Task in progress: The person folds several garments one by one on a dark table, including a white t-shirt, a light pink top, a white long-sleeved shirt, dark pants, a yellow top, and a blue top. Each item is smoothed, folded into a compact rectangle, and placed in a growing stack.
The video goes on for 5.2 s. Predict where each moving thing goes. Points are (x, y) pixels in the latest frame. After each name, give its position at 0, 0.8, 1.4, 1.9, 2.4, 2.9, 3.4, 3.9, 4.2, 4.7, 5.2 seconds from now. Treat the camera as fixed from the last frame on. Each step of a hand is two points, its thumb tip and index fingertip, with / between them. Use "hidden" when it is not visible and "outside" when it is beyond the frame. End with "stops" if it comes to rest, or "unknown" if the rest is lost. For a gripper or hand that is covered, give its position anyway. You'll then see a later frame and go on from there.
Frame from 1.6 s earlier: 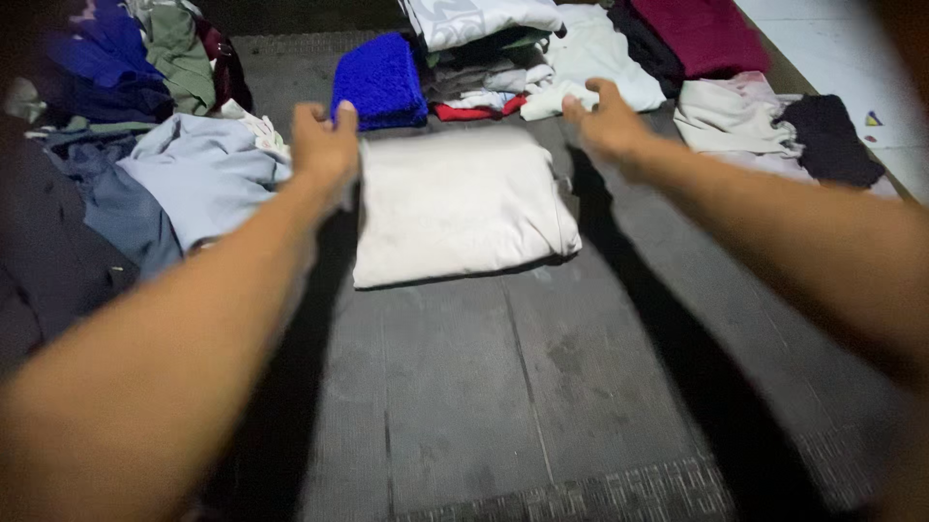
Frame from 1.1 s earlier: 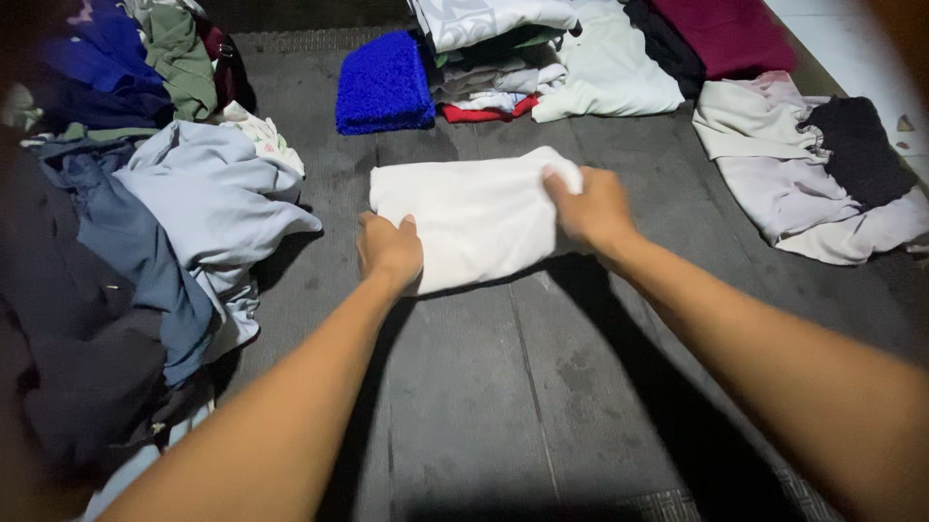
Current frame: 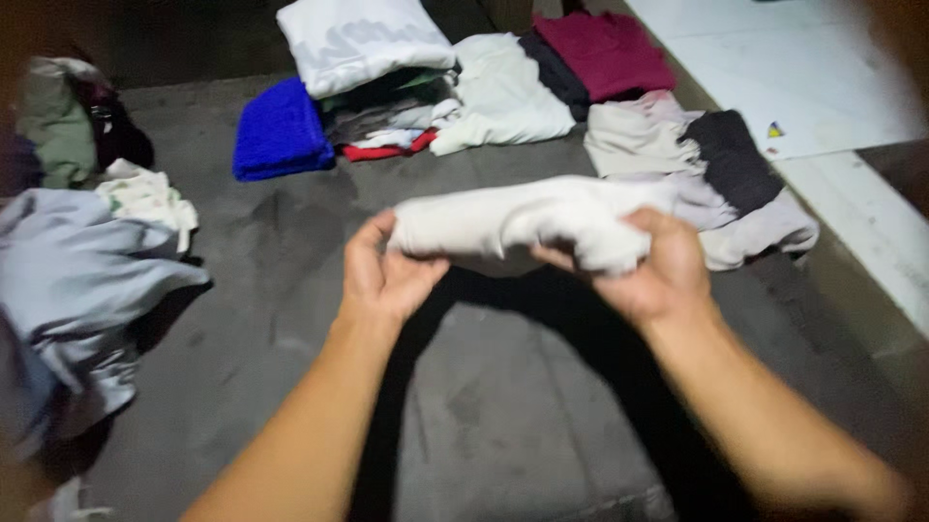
folded white shirt: (520, 222) (548, 55) (529, 87) stops
dark gray embroidered pants: outside outside outside outside outside (392, 321) (530, 268) (453, 286) (437, 294) (451, 274) (509, 312)
left hand: (392, 210)/(428, 201) (422, 208)/(454, 211) (321, 261)/(344, 257) outside (77, 304)/(5, 301) (251, 312)/(140, 254) (467, 355)/(429, 275) (237, 151)/(196, 120) (286, 310)/(246, 343) (258, 310)/(215, 292) (196, 311)/(175, 347)
right hand: (627, 212)/(571, 189) (545, 88)/(526, 98) (478, 168)/(473, 170) (194, 272)/(181, 252) (130, 416)/(109, 373) (458, 239)/(422, 245) (605, 228)/(573, 229) (669, 45)/(663, 49) (580, 252)/(607, 191) (659, 192)/(662, 215) (787, 234)/(813, 215)

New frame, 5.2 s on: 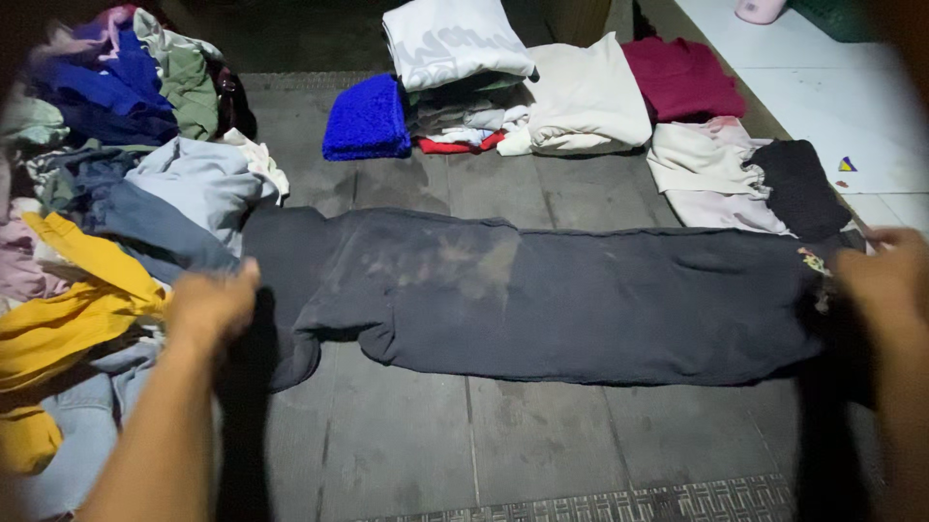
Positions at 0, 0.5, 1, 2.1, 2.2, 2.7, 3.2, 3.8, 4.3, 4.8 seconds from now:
dark gray embroidered pants: (544, 302) (612, 297) (633, 298) (468, 292) (456, 302) (493, 311) (551, 291) (531, 293) (563, 294) (564, 292)
left hand: (261, 266)/(237, 298) (372, 315)/(361, 263) (497, 274)/(475, 309) (96, 175)/(131, 161) (77, 168)/(120, 156) (305, 150)/(313, 130) (373, 351)/(305, 240) (298, 351)/(284, 320) (334, 341)/(292, 321) (326, 329)/(319, 327)
right hand: (827, 254)/(855, 238) (520, 259)/(519, 253) (499, 313)/(558, 272) (341, 317)/(381, 242) (336, 367)/(363, 273) (355, 285)/(390, 255) (490, 284)/(527, 252) (546, 253)/(554, 231) (542, 308)/(579, 277) (370, 332)/(400, 268)

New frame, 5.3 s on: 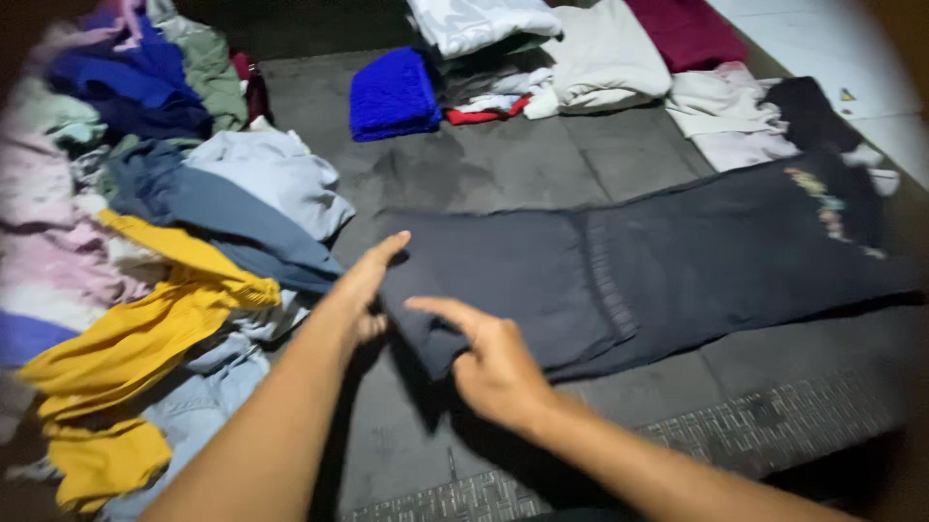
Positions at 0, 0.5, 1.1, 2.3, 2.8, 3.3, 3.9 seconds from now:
dark gray embroidered pants: (624, 276) (744, 263) (801, 231) outside (774, 267) outside outside
left hand: (402, 241)/(415, 264) (610, 139)/(595, 154) (656, 259)/(626, 208) (741, 150)/(703, 177) (660, 274)/(575, 242) (757, 265)/(727, 251) (815, 264)/(781, 269)
right hand: (474, 359)/(416, 301) (697, 306)/(659, 293) (760, 313)/(744, 316) (735, 255)/(702, 238) (758, 279)/(779, 282) (860, 287)/(834, 292) (905, 238)/outside

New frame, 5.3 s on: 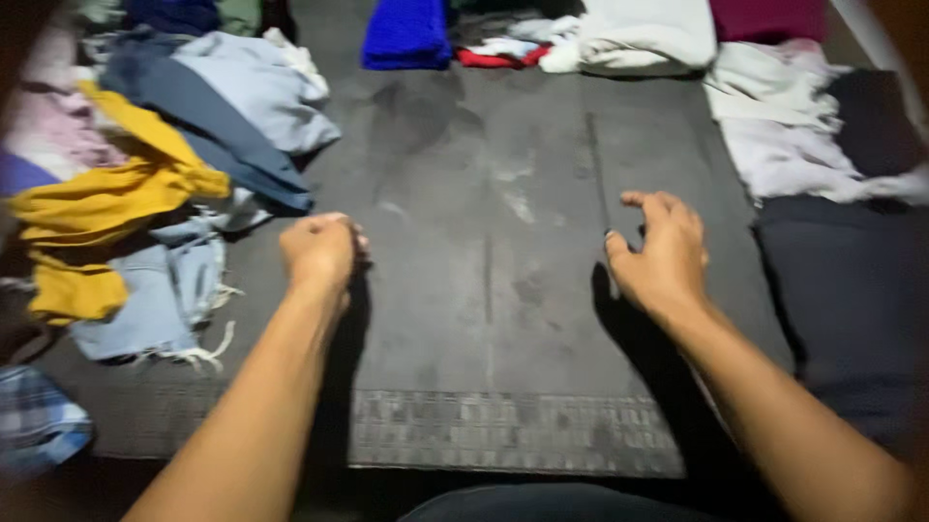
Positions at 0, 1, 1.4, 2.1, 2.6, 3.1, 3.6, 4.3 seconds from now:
yellow top: (105, 196) (16, 198) (20, 185) (572, 198) (576, 244) (586, 225) (468, 279) (544, 246)
left hand: (341, 221)/(345, 221) (239, 96)/(249, 100) (362, 108)/(374, 114) (598, 227)/(612, 189) (508, 216)/(505, 237) (455, 155)/(477, 156) (311, 241)/(296, 247) (482, 195)/(477, 152)
right hand: (612, 240)/(627, 202) (416, 241)/(411, 198) (373, 242)/(366, 183) (632, 1)/(580, 59) (608, 139)/(624, 137) (621, 225)/(622, 220) (561, 295)/(542, 282) (687, 187)/(678, 170)

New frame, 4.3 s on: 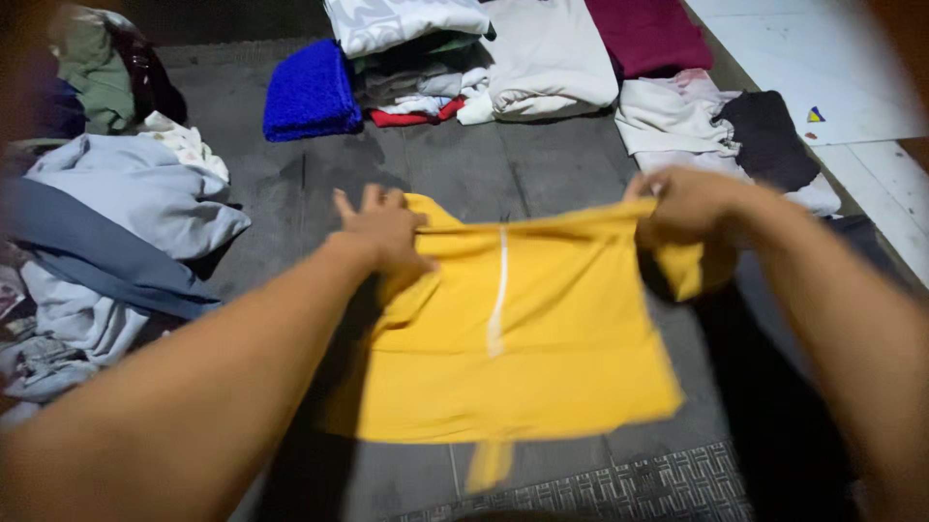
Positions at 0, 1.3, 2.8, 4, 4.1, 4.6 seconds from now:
yellow top: (508, 326) (450, 273) (467, 255) (464, 304) (465, 302) (465, 315)
left hand: (435, 270)/(424, 221) (274, 273)/(288, 260) (346, 249)/(335, 248) (371, 279)/(383, 241) (373, 279)/(377, 255) (364, 266)/(365, 249)
right hand: (641, 238)/(629, 220) (506, 395)/(492, 376) (580, 337)/(623, 300) (557, 380)/(578, 356) (559, 378)/(581, 357) (572, 368)/(598, 366)

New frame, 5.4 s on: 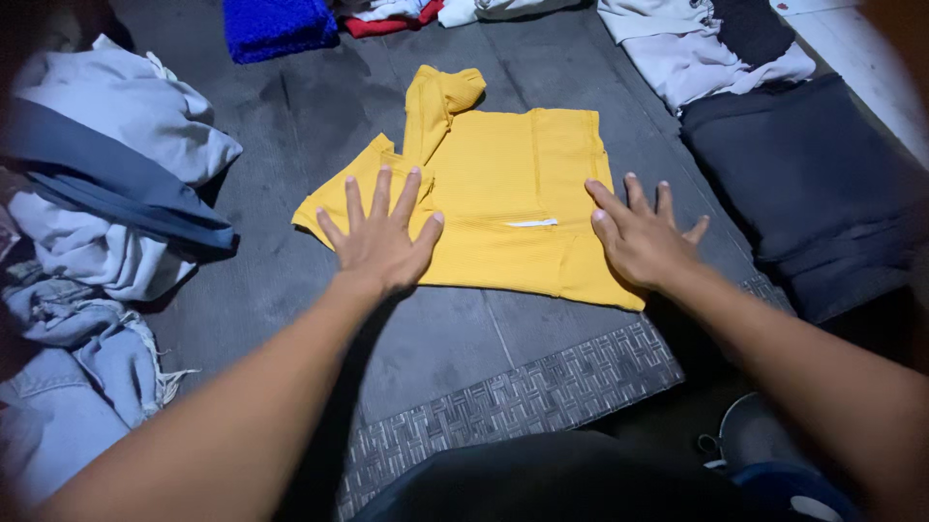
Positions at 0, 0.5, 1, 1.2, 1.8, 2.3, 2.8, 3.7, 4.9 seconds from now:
yellow top: (493, 206) (508, 206) (509, 216) (503, 217) (479, 210) (476, 215) (475, 212) (472, 243) (475, 236)
left hand: (439, 222)/(411, 172) (454, 133)/(397, 80) (434, 94)/(430, 75) (398, 73)/(402, 69) (350, 49)/(353, 68) (305, 94)/(310, 95) (343, 97)/(348, 109) (273, 202)/(284, 198) (348, 178)/(342, 190)
right hand: (593, 215)/(592, 183) (579, 139)/(592, 106) (581, 147)/(597, 142) (586, 139)/(598, 133) (559, 111)/(565, 120) (570, 138)/(576, 106) (569, 116)/(572, 113) (628, 251)/(611, 244) (638, 240)/(618, 228)

